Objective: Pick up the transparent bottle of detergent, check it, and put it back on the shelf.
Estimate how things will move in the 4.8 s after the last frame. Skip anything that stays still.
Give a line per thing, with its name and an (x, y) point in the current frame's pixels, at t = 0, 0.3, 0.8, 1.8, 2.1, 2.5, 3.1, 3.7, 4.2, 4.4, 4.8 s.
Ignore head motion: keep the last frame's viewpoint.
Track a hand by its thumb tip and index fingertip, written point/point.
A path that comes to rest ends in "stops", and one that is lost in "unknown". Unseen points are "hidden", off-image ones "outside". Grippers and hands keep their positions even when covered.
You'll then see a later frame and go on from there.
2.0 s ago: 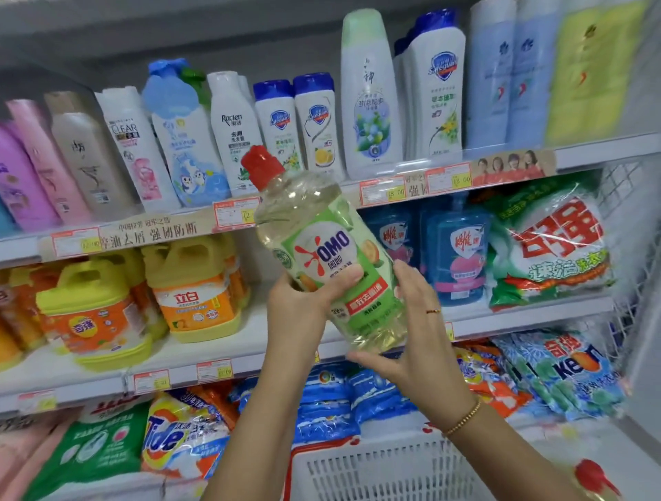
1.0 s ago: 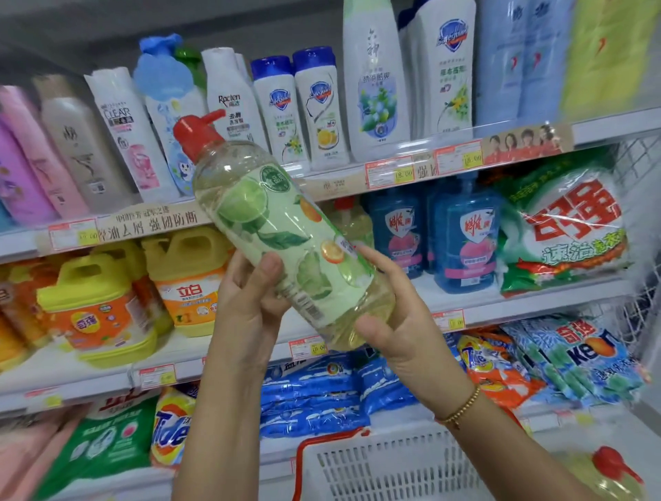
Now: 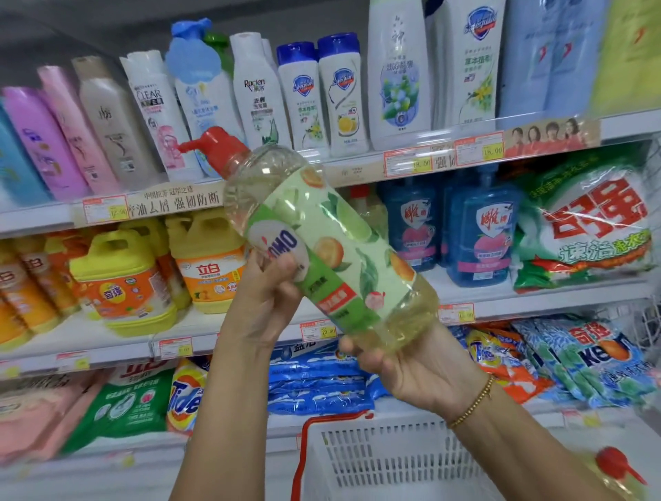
transparent OMO detergent bottle with red pump: (322, 246) (320, 263) (323, 277) (314, 240) (310, 239) (321, 230) (321, 221) stops
transparent OMO detergent bottle with red pump: (609, 479) hidden hidden hidden hidden hidden hidden (627, 477) (631, 473) (653, 416) (540, 287)
left hand: (304, 259)/(315, 219) (284, 238)/(306, 222) (290, 245)/(315, 241) (324, 259)/(305, 234) (319, 239)/(304, 226) (324, 228)/(315, 216) (358, 234)/(361, 259) (617, 487)/(620, 471) (587, 472)/(584, 447) (622, 473)/(580, 405) (533, 354)/(493, 293)

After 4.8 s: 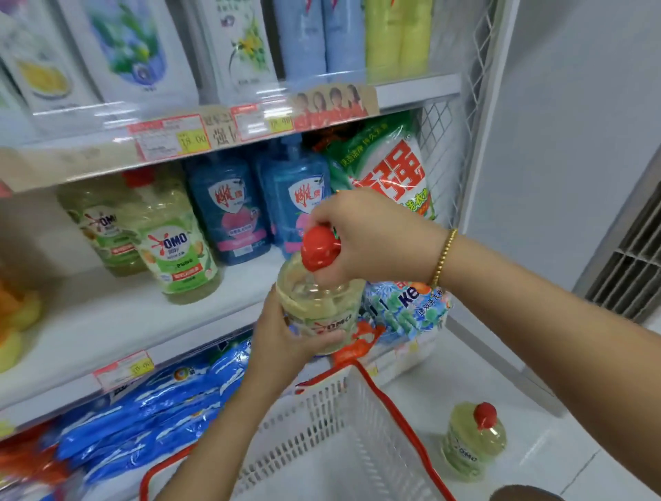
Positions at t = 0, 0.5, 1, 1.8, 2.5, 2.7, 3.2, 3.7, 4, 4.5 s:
transparent OMO detergent bottle with red pump: (319, 296) (33, 282) (80, 268) (106, 245) stops
transparent OMO detergent bottle with red pump: (473, 441) (473, 441) (473, 441) (473, 441) (473, 441) (473, 441) (473, 432) (439, 342) (281, 289) (50, 281)
left hand: (348, 338)/(309, 282) (91, 331)/(20, 259) (98, 297)/(62, 260) (119, 248)/(103, 233) (359, 346)/(345, 361) (450, 431)/(440, 400) (474, 432)/(473, 415) (452, 377)/(430, 324) (317, 330)/(271, 259) (112, 312)/(52, 262)
right hand: (308, 276)/(315, 247) (41, 288)/(40, 239) (160, 271)/(148, 252) (188, 285)/(194, 267) (383, 337)/(390, 336) (476, 411)/(473, 373) (477, 427)/(479, 407) (444, 342)/(436, 310) (293, 308)/(285, 260) (88, 262)/(72, 226)

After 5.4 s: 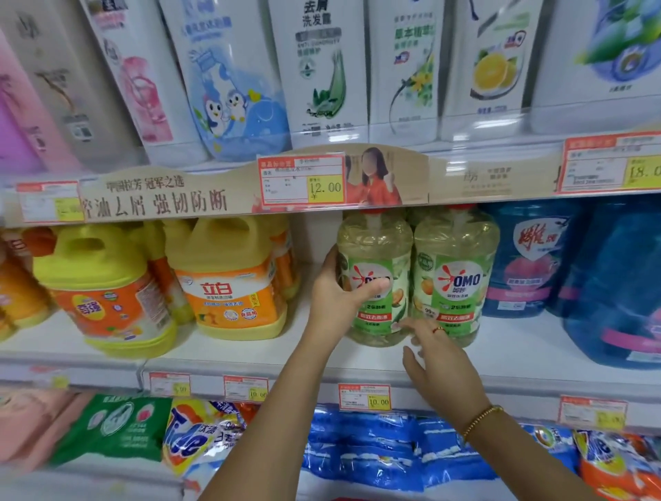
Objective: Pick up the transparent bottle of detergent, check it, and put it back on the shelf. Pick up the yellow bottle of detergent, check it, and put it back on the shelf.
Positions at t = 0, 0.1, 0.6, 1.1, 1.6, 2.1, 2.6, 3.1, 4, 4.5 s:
yellow Liby detergent jug with orange label: (227, 277) (227, 277) (224, 282) (212, 319) (483, 339) (568, 240) (473, 266) (560, 257) (573, 178) (636, 202)
left hand: (388, 282)/(361, 250) (366, 284)/(350, 259) (239, 317)/(195, 279) (213, 376)/(179, 308) (459, 495)/(378, 250) outside/(524, 193) (487, 377)/(401, 233) unknown
right hand: (406, 348)/(398, 323) (398, 343)/(391, 331) (206, 236)/(227, 206) (187, 278)/(197, 266) unknown

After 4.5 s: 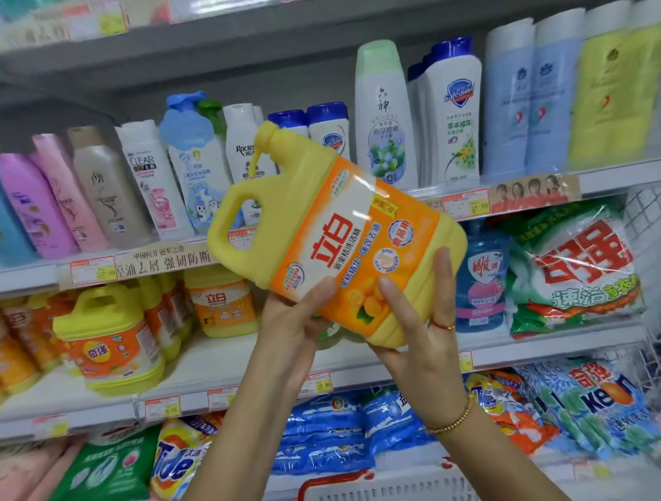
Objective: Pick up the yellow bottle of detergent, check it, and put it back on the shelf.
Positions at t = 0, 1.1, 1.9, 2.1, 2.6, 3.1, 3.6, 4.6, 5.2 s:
yellow Liby detergent jug with orange label: (346, 238) (346, 312) (400, 352) (425, 358) (634, 477) outside outside hidden hidden
yellow Liby detergent jug with orange label: (221, 300) (221, 300) (221, 300) (221, 300) (221, 300) hidden hidden (219, 297) (243, 311)
left hand: (344, 283)/(322, 248) (302, 325)/(320, 302) (387, 423)/(363, 348) (408, 413)/(373, 332) outside/(565, 438) outside outside (228, 317)/(203, 301) (235, 341)/(217, 310)
right hand: (357, 323)/(386, 271) (417, 309)/(369, 320) (444, 421)/(433, 359) (476, 383)/(473, 300) (627, 410)/outside outside outside (279, 385)/(287, 374) (270, 353)/(282, 348)

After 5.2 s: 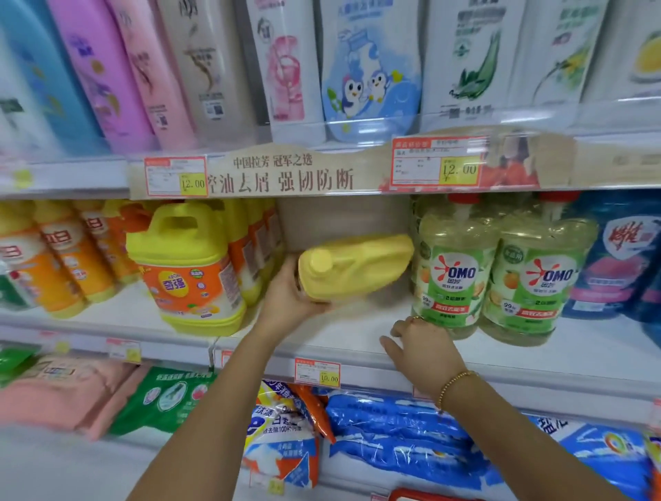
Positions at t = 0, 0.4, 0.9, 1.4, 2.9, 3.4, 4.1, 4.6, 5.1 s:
yellow Liby detergent jug with orange label: (351, 269) (378, 295) (533, 245) hidden outside hidden hidden hidden (534, 491)
left hand: (336, 306)/(317, 261) (344, 340)/(325, 287) (583, 375)/(445, 229) unknown
right hand: (381, 331)/(391, 326) (411, 326)/(428, 283) outside unknown

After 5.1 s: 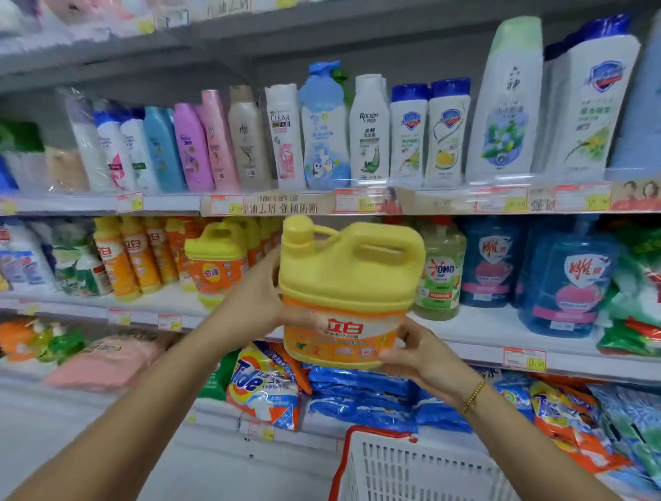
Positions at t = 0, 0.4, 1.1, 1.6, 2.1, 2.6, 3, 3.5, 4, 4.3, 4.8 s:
yellow Liby detergent jug with orange label: hidden hidden hidden hidden hidden outside outside outside (398, 282) (308, 260) (310, 254)
yellow Liby detergent jug with orange label: (346, 294) (318, 274) (315, 258) (324, 250) (326, 243) (326, 243) (326, 243) (326, 243) (326, 243) (326, 243) hidden
left hand: (330, 334)/(316, 257) (304, 299)/(288, 251) (315, 278)/(303, 251) (320, 260)/(312, 243) (325, 273)/(324, 296) outside outside outside/(615, 482) (410, 345)/(384, 290) (329, 299)/(302, 265) (323, 289)/(300, 269)
right hand: (368, 360)/(367, 320) (335, 299)/(338, 294) (331, 293)/(341, 274) (338, 303)/(339, 306) (342, 301)/(351, 312) outside outside outside (398, 255)/(397, 234) (316, 261)/(307, 240) (318, 239)/(337, 222)

